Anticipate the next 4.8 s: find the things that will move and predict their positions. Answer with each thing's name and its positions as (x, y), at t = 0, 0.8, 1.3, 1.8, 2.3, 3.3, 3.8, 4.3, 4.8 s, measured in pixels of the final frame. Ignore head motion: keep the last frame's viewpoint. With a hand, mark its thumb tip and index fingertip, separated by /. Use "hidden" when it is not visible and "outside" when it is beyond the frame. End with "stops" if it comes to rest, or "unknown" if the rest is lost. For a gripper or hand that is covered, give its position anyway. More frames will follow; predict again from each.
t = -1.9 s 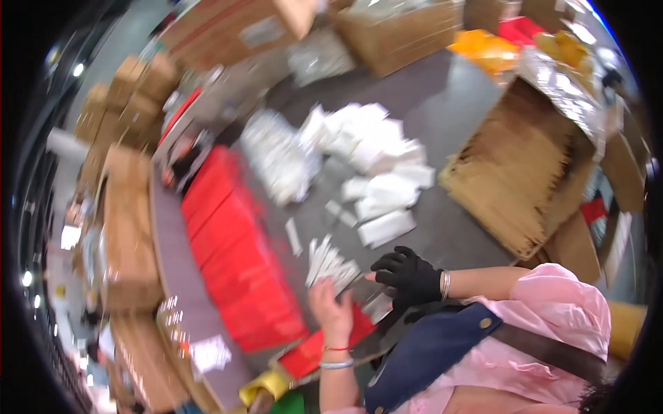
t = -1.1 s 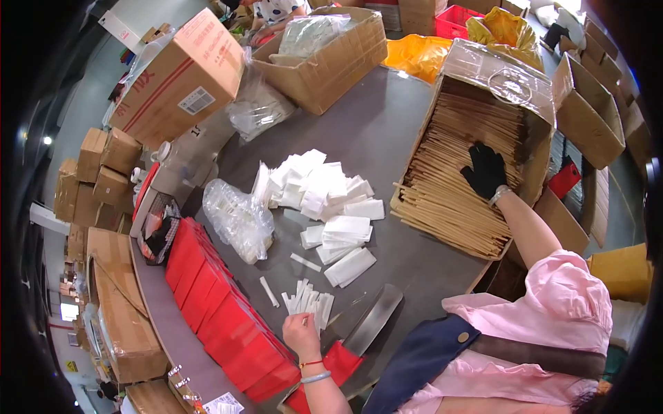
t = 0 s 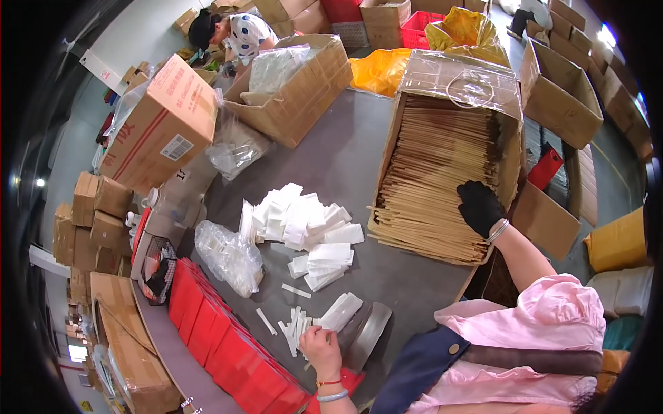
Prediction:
curved metal guide scoop: (368, 335) (368, 335) (368, 335) (368, 335) (370, 319) (372, 332) stops
red paper sleeve: (337, 391) (337, 391) (337, 391) (326, 400) (328, 395) hidden hidden hidden hidden
pair of wooden chopsticks: hidden (441, 154) (372, 270) (373, 340) hidden hidden hidden hidden hidden
folded white napkin: hidden (343, 306) (334, 312) (365, 342) hidden hidden hidden hidden hidden
folded white napkin: hidden hidden hidden hidden hidden hidden hidden (341, 305) (366, 337)
left hand: (334, 335)/(331, 334) (339, 324)/(327, 317) (345, 332)/(338, 331) (369, 369)/(342, 359) (363, 357)/(351, 342) (353, 358)/(322, 360) (328, 337)/(323, 338) (334, 322)/(325, 319) (363, 353)/(351, 350)
right hand: (459, 207)/(460, 196) (474, 178)/(473, 165) (399, 278)/(395, 278) (388, 320)/(382, 318) (374, 341)/(355, 324) (377, 354)/(356, 335) (468, 175)/(466, 161) (465, 177)/(462, 170) (438, 216)/(429, 207)

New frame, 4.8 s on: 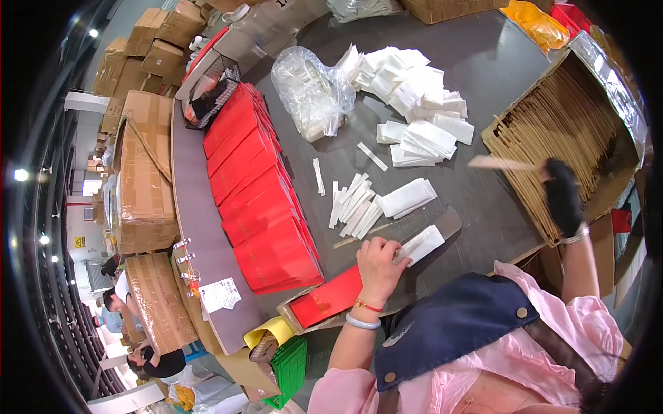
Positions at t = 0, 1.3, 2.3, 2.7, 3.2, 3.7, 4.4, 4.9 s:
curved metal guide scoop: (431, 238) (442, 225) (425, 242) (426, 239) (426, 239) (426, 239) (426, 239) (437, 223)
pair of wooden chopsticks: hidden hidden hidden hidden hidden (509, 172) (431, 239) hidden
folded white napkin: hidden hidden hidden hidden (413, 198) (414, 198) (418, 244) hidden
left hand: (406, 261)/(398, 251) (400, 265)/(407, 246) (383, 252)/(365, 238) (371, 233)/(366, 233) (394, 213)/(386, 203) (397, 213)/(389, 201) (396, 271)/(381, 250) (406, 264)/(397, 236)
right hand: (545, 176)/(544, 163) (434, 254)/(424, 226) (413, 267)/(398, 239) (574, 160)/(579, 147) (581, 161)/(584, 153) (494, 195)/(492, 192) (468, 222)/(460, 218) (412, 265)/(403, 248)

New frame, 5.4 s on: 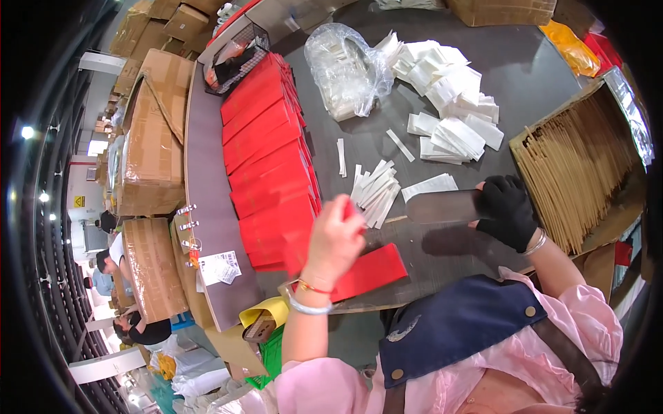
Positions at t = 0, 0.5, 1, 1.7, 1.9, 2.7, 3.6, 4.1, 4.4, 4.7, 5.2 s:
curved metal guide scoop: (461, 205) (455, 231) (431, 244) (436, 235) (436, 235) (436, 235) (456, 226) (440, 241) stops
red paper sleeve: (316, 236) (278, 224) hidden hidden hidden hidden hidden hidden hidden hidden hidden
folded white napkin: hidden hidden hidden (427, 193) (429, 190) (419, 241) hidden hidden hidden hidden hidden
left hand: (360, 234)/(361, 224) (402, 258)/(367, 239) (388, 228)/(377, 218) (406, 206)/(400, 192) (409, 207)/(402, 198) (413, 268)/(401, 237) (396, 258)/(366, 236) (401, 257)/(370, 236) (373, 220)/(364, 216) stops
right hand: (474, 229)/(480, 193) (466, 249)/(464, 214) (440, 251)/(436, 219) (582, 185)/(585, 178) (592, 186)/(598, 177) (459, 221)/(460, 216) (463, 244)/(466, 211) (425, 268)/(422, 235) (476, 215)/(478, 185) (590, 186)/(595, 175) (587, 185)/(591, 180)

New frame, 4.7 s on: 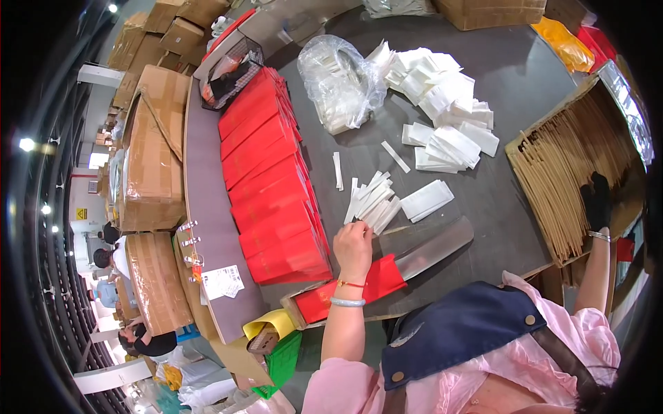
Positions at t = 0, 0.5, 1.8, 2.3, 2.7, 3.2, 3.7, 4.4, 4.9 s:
curved metal guide scoop: (435, 248) (435, 248) (435, 248) (435, 248) (435, 248) (451, 229) (452, 231) (449, 244) (434, 247)
red paper sleeve: (350, 290) (350, 290) (350, 290) (350, 290) (347, 293) (356, 286) (286, 244) (276, 244) hidden
pair of wooden chopsticks: hidden hidden (485, 180) (466, 199) (435, 248) hidden hidden hidden hidden
folded white napkin: hidden hidden (425, 199) (429, 216) (423, 253) hidden hidden hidden hidden
left hand: (372, 229)/(367, 231) (368, 230)/(364, 227) (407, 214)/(400, 200) (416, 237)/(410, 230) (404, 282)/(390, 260) (417, 267)/(415, 241) (321, 237)/(317, 226) (396, 270)/(377, 267) (372, 228)/(364, 229)
right hand: (588, 185)/(593, 174) (585, 184)/(588, 178) (499, 205)/(494, 201) (498, 211)/(494, 205) (473, 235)/(467, 229) (426, 263)/(420, 242) (460, 249)/(459, 216) (456, 262)/(449, 228) (501, 203)/(505, 178)

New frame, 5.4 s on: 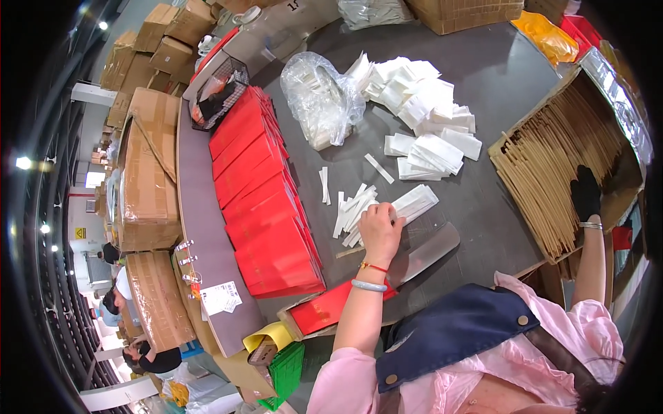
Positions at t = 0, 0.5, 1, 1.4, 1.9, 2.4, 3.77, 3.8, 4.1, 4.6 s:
curved metal guide scoop: (427, 253) (427, 253) (427, 253) (427, 253) (438, 244) (441, 249) (429, 256) stops
pair of wooden chopsticks: hidden (516, 175) (424, 253) (427, 246) hidden hidden hidden hidden hidden hidden
folded white napkin: (413, 204) (412, 203) (418, 259) (417, 256) hidden hidden hidden hidden hidden hidden
left hand: (402, 222)/(391, 207) (400, 215)/(389, 206) (400, 282)/(385, 258) (404, 285)/(389, 257) (389, 278)/(395, 264) (393, 274)/(359, 259) (367, 230)/(365, 229) (365, 231)/(363, 229) (359, 229)/(358, 229) (400, 221)/(392, 211)
right hand: (577, 181)/(579, 167) (542, 188)/(544, 179) (454, 241)/(444, 233) (449, 232)/(451, 231) (442, 262)/(434, 233) (449, 264)/(443, 231) (578, 183)/(580, 176) (577, 183)/(579, 177) (576, 184)/(577, 176) (582, 186)/(585, 175)

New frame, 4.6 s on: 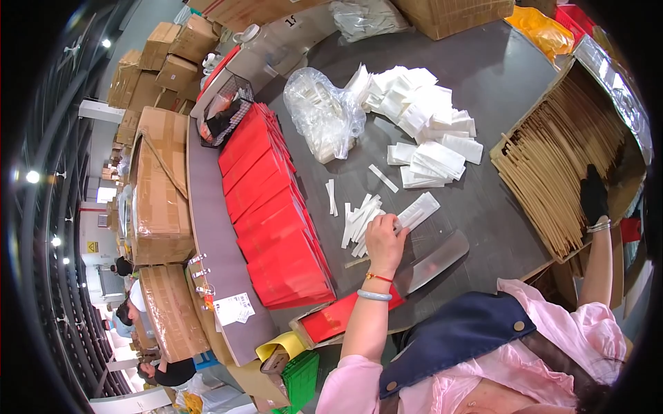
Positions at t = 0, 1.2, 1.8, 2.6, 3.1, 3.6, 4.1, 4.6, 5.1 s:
curved metal guide scoop: (435, 263) (435, 263) (443, 237) (425, 272) (428, 268) (428, 268) (428, 268) (428, 268) (436, 246)
red paper sleeve: (348, 314) (355, 308) (296, 274) (283, 270) hidden hidden hidden hidden hidden
pair of wooden chopsticks: hidden hidden hidden hidden hidden hidden (507, 160) (431, 262) hidden
folded white napkin: (417, 212) (425, 267) hidden hidden hidden hidden hidden hidden hidden
folded white napkin: hidden hidden hidden hidden hidden (414, 200) (429, 263) (421, 270) hidden
left hand: (404, 230)/(395, 221) (416, 291)/(401, 265) (343, 275)/(343, 262) (394, 274)/(369, 258) (392, 227)/(388, 229) (406, 213)/(396, 208) (417, 272)/(410, 264) (414, 296)/(397, 269) (409, 278)/(411, 257)
right hand: (585, 179)/(587, 168) (455, 244)/(455, 239) (455, 255)/(453, 222) (427, 282)/(415, 256) (580, 179)/(583, 167) (570, 169)/(574, 163) (536, 179)/(534, 173) (444, 261)/(434, 253) (427, 272)/(420, 245)

